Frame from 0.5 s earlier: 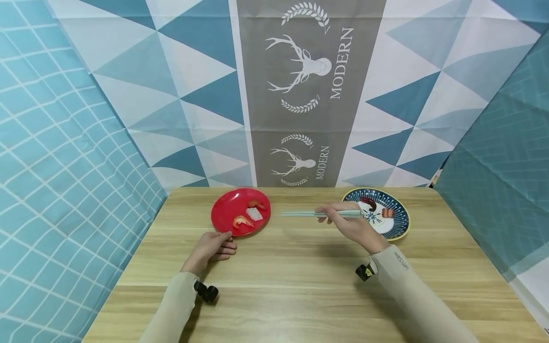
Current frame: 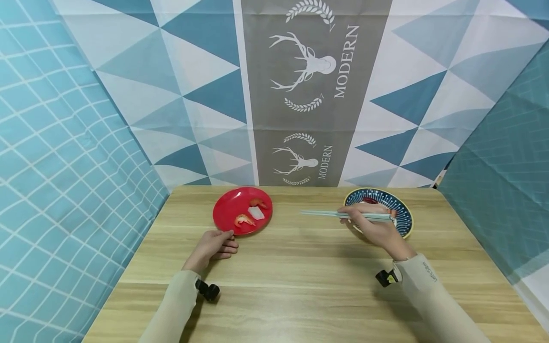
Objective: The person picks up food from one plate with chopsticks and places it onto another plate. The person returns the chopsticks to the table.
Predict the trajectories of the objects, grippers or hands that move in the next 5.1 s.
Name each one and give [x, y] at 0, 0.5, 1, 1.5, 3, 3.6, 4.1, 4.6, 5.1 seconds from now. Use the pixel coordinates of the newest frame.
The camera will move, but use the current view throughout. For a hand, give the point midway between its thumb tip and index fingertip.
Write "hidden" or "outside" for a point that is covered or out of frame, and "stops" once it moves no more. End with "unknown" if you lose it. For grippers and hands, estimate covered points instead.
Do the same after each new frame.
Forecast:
pale green chopsticks: [346, 215] [379, 217] [405, 217] [429, 220] [424, 214] [416, 213] [414, 214] [409, 211] [409, 212]
right hand: [341, 213] [373, 214] [401, 213] [423, 213] [418, 209] [410, 209] [407, 210] [402, 209] [401, 208]

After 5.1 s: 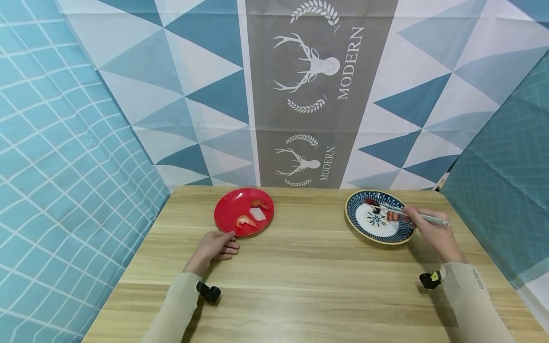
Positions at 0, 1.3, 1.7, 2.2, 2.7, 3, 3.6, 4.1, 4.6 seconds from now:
dark red curled food piece: [374, 204] [376, 204] [376, 202] [377, 202] [376, 202] [374, 204] [370, 202] [366, 200] [359, 199]

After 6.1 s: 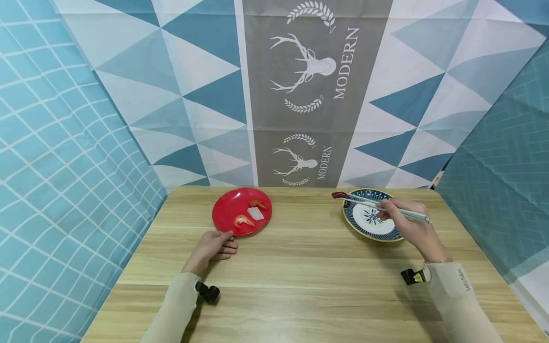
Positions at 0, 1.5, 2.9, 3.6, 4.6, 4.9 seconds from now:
pale green chopsticks: [386, 208] [371, 203] [359, 204] [351, 203] [345, 204] [343, 204]
dark red curled food piece: [341, 195] [327, 194] [314, 197] [307, 199] [301, 199] [299, 199]
right hand: [378, 207] [362, 202] [349, 203] [342, 205] [336, 204] [334, 205]

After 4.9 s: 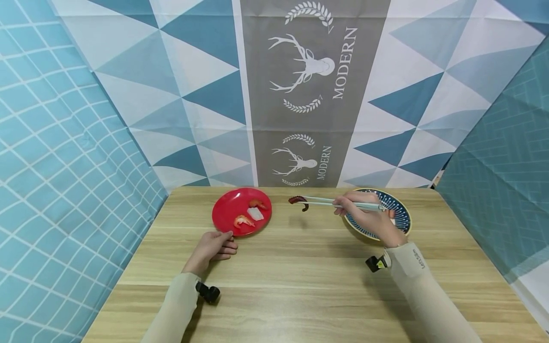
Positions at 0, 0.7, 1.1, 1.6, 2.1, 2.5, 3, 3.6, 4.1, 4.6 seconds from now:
pale green chopsticks: [342, 204] [337, 204] [332, 204] [329, 205] [326, 205] [323, 205] [321, 205] [317, 206] [314, 207] [311, 208]
dark red curled food piece: [298, 199] [294, 201] [290, 201] [287, 202] [285, 202] [282, 203] [279, 202] [277, 203] [274, 205] [272, 207]
right hand: [333, 204] [328, 205] [324, 205] [320, 206] [318, 206] [315, 207] [313, 207] [309, 206] [306, 208] [304, 210]

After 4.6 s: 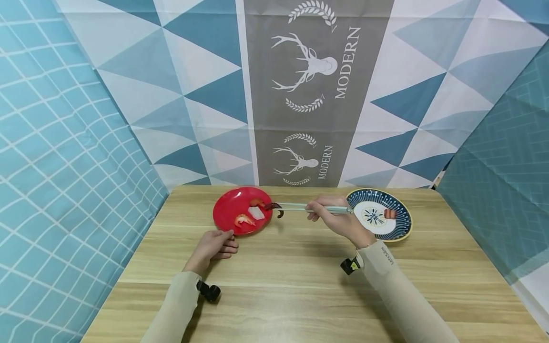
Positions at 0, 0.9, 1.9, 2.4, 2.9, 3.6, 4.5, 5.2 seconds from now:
pale green chopsticks: [312, 208] [306, 209] [294, 210] [290, 211] [288, 210] [285, 209] [280, 207] [277, 205]
dark red curled food piece: [274, 206] [270, 208] [261, 208] [256, 210] [256, 210] [252, 210] [250, 208] [249, 206]
right hand: [305, 210] [298, 210] [285, 212] [280, 212] [278, 212] [274, 211] [269, 209] [266, 207]

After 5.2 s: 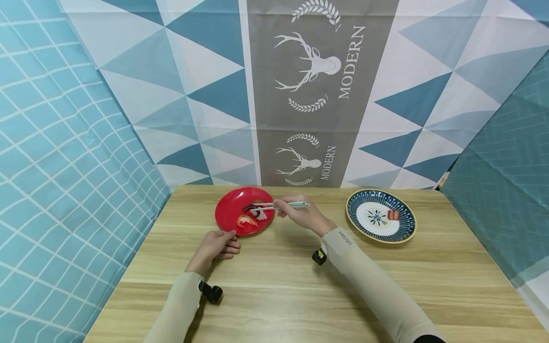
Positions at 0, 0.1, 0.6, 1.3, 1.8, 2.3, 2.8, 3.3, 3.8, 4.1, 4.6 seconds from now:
pale green chopsticks: [280, 206] [280, 205] [277, 205] [277, 204] [275, 204] [274, 205] [272, 205] [267, 205] [269, 206] [275, 204] [283, 207]
right hand: [269, 207] [268, 207] [267, 207] [265, 205] [264, 205] [262, 206] [261, 207] [255, 208] [258, 207] [266, 203] [276, 206]

